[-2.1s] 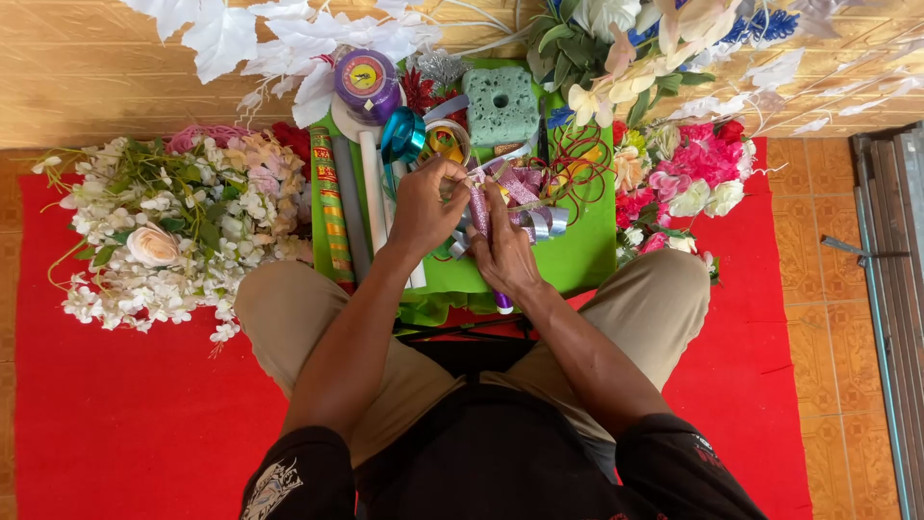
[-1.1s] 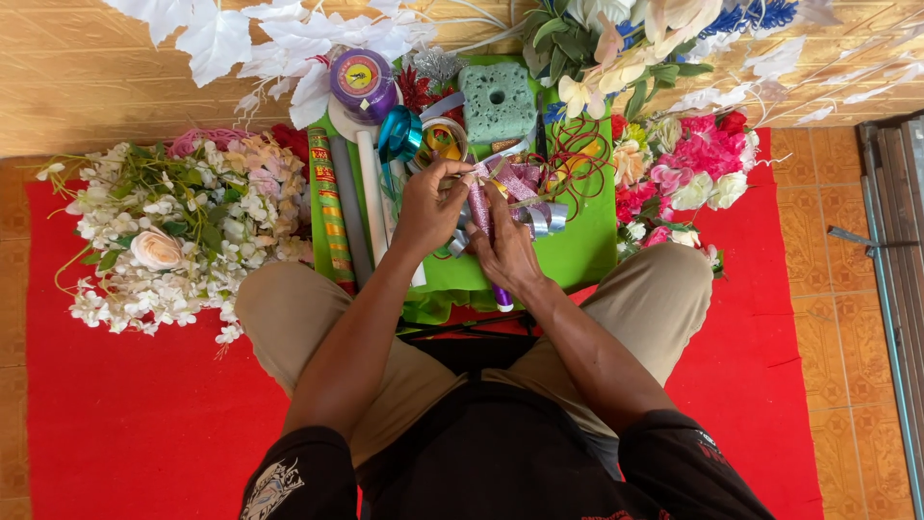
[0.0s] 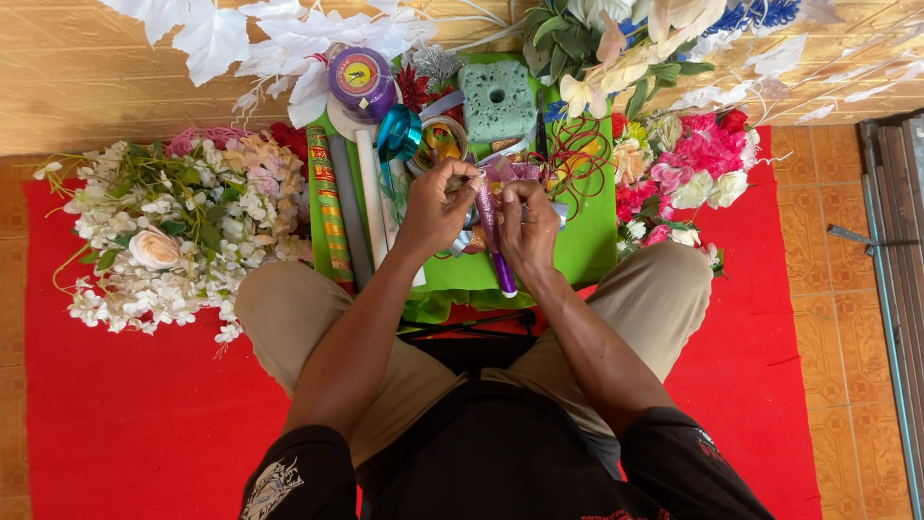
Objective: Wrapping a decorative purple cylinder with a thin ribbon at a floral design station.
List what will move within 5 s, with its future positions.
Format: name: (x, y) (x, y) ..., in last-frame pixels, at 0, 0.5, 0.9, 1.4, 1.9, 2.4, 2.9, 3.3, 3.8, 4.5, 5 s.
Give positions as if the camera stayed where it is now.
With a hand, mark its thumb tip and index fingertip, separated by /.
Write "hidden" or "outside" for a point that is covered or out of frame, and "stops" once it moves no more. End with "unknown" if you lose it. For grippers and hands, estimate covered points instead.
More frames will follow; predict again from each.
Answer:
thin gold ribbon: (478, 173) (477, 170) (479, 169) (476, 165) (474, 165) (473, 167) (457, 165) stops
left hand: (474, 181)/(478, 175) (470, 176)/(474, 169) (470, 174)/(473, 165) (468, 169)/(465, 157) (472, 166)/(466, 156) (473, 171)/(471, 156) (450, 154)/(449, 143) (457, 165)/(458, 155) (450, 164)/(443, 160) (453, 172)/(451, 162) (457, 174)/(453, 169)
right hand: (516, 191)/(506, 196) (506, 200)/(498, 208) (490, 216)/(484, 224) (482, 214)/(478, 217) (478, 214)/(473, 217) (476, 217)/(473, 220) (476, 216)/(471, 220) stops

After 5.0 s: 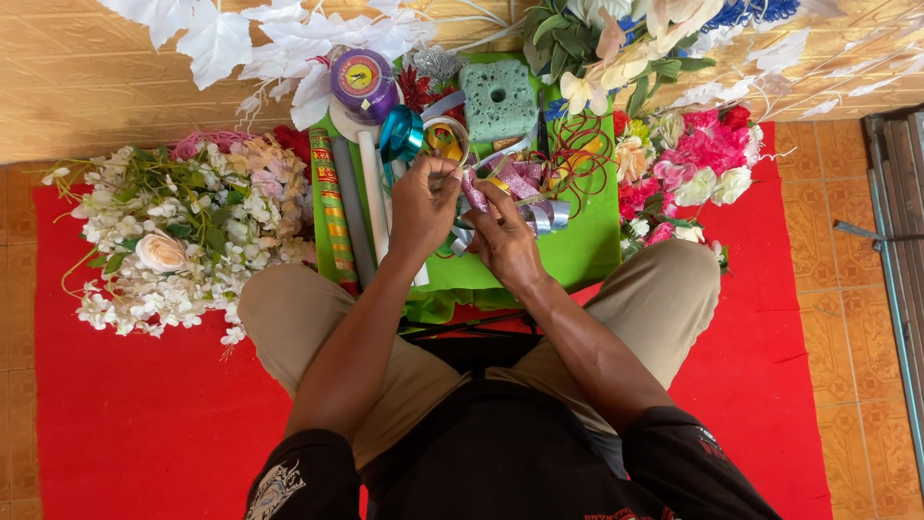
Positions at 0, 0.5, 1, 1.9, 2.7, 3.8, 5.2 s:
purple and pink glitter cylinder: (487, 220) (486, 219) (487, 220) (486, 218) (481, 245) stops
thin gold ribbon: (462, 169) (465, 170) (463, 171) (468, 171) (472, 180) stops
left hand: (458, 173)/(454, 168) (460, 171)/(455, 166) (460, 171)/(454, 164) (456, 172)/(468, 149) (473, 182)/(486, 163) (473, 182)/(481, 163) (468, 179)/(473, 163)
right hand: (474, 217)/(466, 218) (476, 215)/(468, 218) (475, 215)/(466, 218) (474, 219)/(465, 222) (502, 195)/(495, 192) (488, 200)/(481, 193) (477, 212)/(476, 181)

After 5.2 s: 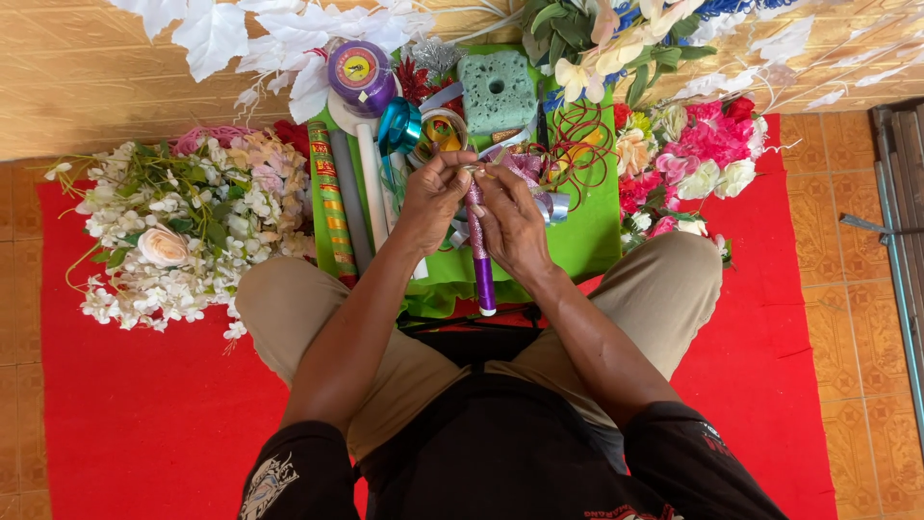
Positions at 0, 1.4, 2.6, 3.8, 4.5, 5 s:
purple and pink glitter cylinder: (478, 243) (484, 220) (488, 219) (492, 220) (495, 225) (498, 224)
thin gold ribbon: (472, 170) (469, 160) stops
left hand: (466, 171)/(472, 155) (466, 163)/(465, 143) (459, 158)/(463, 156) stops
right hand: (475, 203)/(474, 172) (469, 210)/(485, 156) (483, 203)/(489, 159) (484, 195)/(480, 174) stops

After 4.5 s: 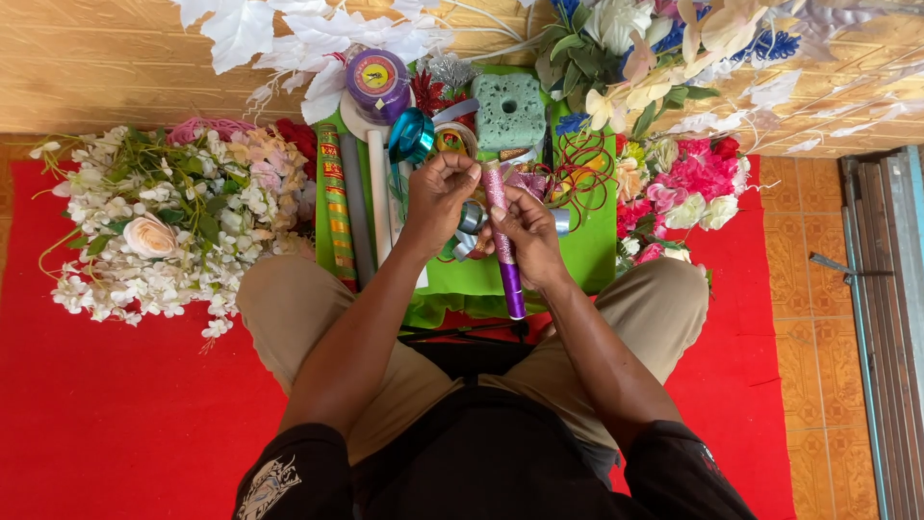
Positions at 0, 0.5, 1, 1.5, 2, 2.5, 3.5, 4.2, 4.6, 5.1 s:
purple and pink glitter cylinder: (502, 240) (505, 240) (502, 241) (501, 244) (500, 244) (501, 248) (490, 241) (494, 230) (498, 236) (486, 216)
thin gold ribbon: (484, 168) (483, 168) (482, 170) (482, 171) (481, 173) (479, 176) (477, 170) (485, 168) (486, 169) (469, 157)
right hand: (495, 213)/(489, 191) (498, 212)/(490, 192) (498, 212)/(490, 193) (501, 208)/(493, 191) (500, 209)/(489, 193) (501, 212)/(487, 197) (497, 212)/(476, 201) (492, 217)/(481, 207) (500, 220)/(479, 211) (485, 219)/(486, 204)

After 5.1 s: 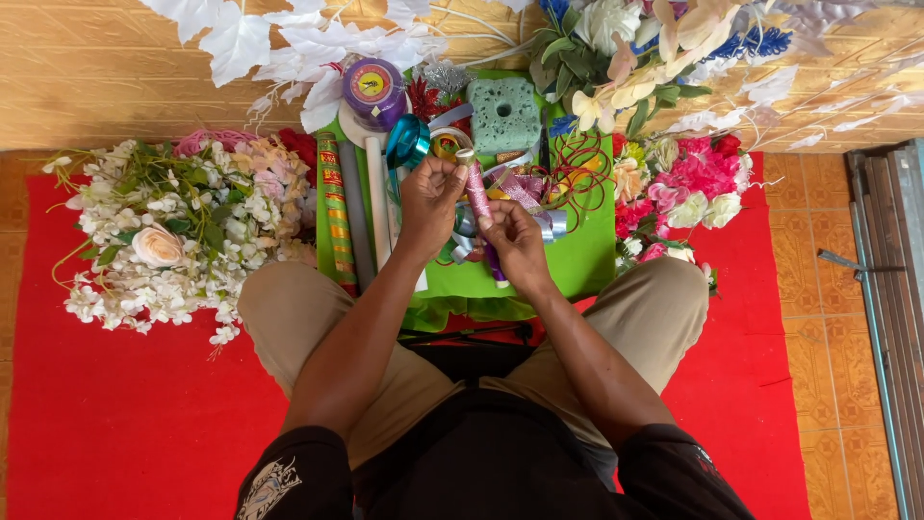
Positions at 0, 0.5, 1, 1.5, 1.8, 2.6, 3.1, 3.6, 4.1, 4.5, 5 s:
purple and pink glitter cylinder: (484, 218) (487, 220) (493, 212) (492, 217) (491, 219) (472, 178) (469, 178) (471, 179) (475, 181) (480, 174) (483, 175)
thin gold ribbon: (463, 160) (465, 162) (475, 162) (472, 162) (470, 163) (438, 149) (437, 152) (448, 162) (453, 154) (465, 160) (466, 165)
left hand: (463, 166)/(459, 172) (464, 165)/(461, 171) (465, 166)/(464, 175) (472, 173)/(470, 185) (476, 173)/(469, 180) (441, 155)/(442, 162) (434, 159)/(436, 169) (448, 174)/(446, 183) (454, 168)/(459, 161) stops
right hand: (482, 222)/(483, 207) (496, 216)/(482, 214) (486, 221)/(490, 205) (488, 222)/(483, 212) (496, 222)/(477, 214) (506, 216)/(498, 202) (506, 216)/(498, 206) (504, 223)/(491, 235) (502, 220)/(486, 215) (506, 201)/(489, 204) (500, 206)/(494, 201)

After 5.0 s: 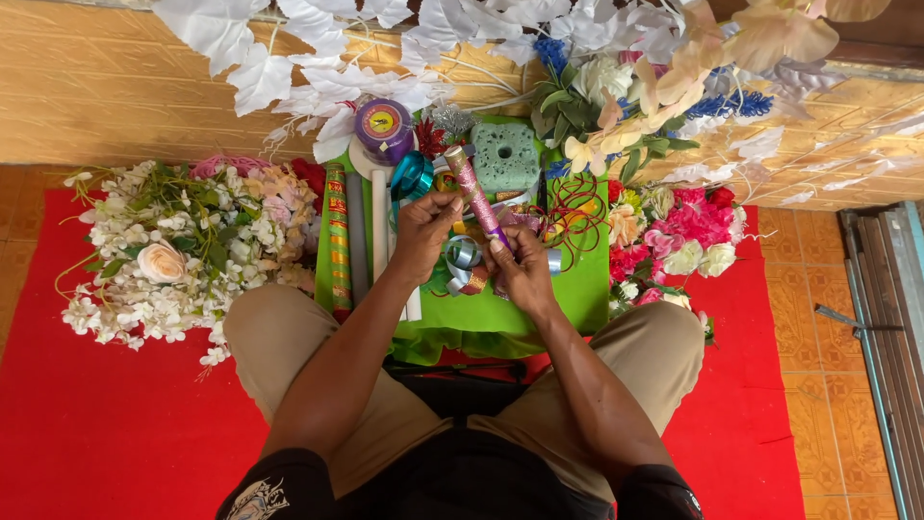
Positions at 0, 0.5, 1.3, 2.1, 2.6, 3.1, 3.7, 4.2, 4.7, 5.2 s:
purple and pink glitter cylinder: (482, 209) (483, 208) (480, 235) (477, 244) (476, 237) (465, 229) (435, 129) (597, 92) (428, 147) (460, 229)
thin gold ribbon: (466, 199) (476, 214) (467, 234) (466, 242) (468, 240) (465, 240) (467, 216) (481, 167) (477, 226) (471, 243)
left hand: (460, 199)/(464, 192) (466, 204)/(468, 203) (463, 236)/(464, 237) (469, 245)/(469, 249) (471, 243)/(472, 249) (470, 243)/(474, 228) (435, 142)/(432, 133) (466, 51)/(423, 94) (423, 154)/(427, 164) (465, 238)/(462, 237)
right hand: (497, 239)/(492, 235) (489, 249)/(493, 234) (488, 274)/(496, 255) (503, 265)/(487, 280) (501, 255)/(483, 280) (499, 264)/(489, 276) (502, 252)/(488, 249) (481, 221)/(482, 189) (516, 257)/(522, 216) (482, 275)/(483, 239)

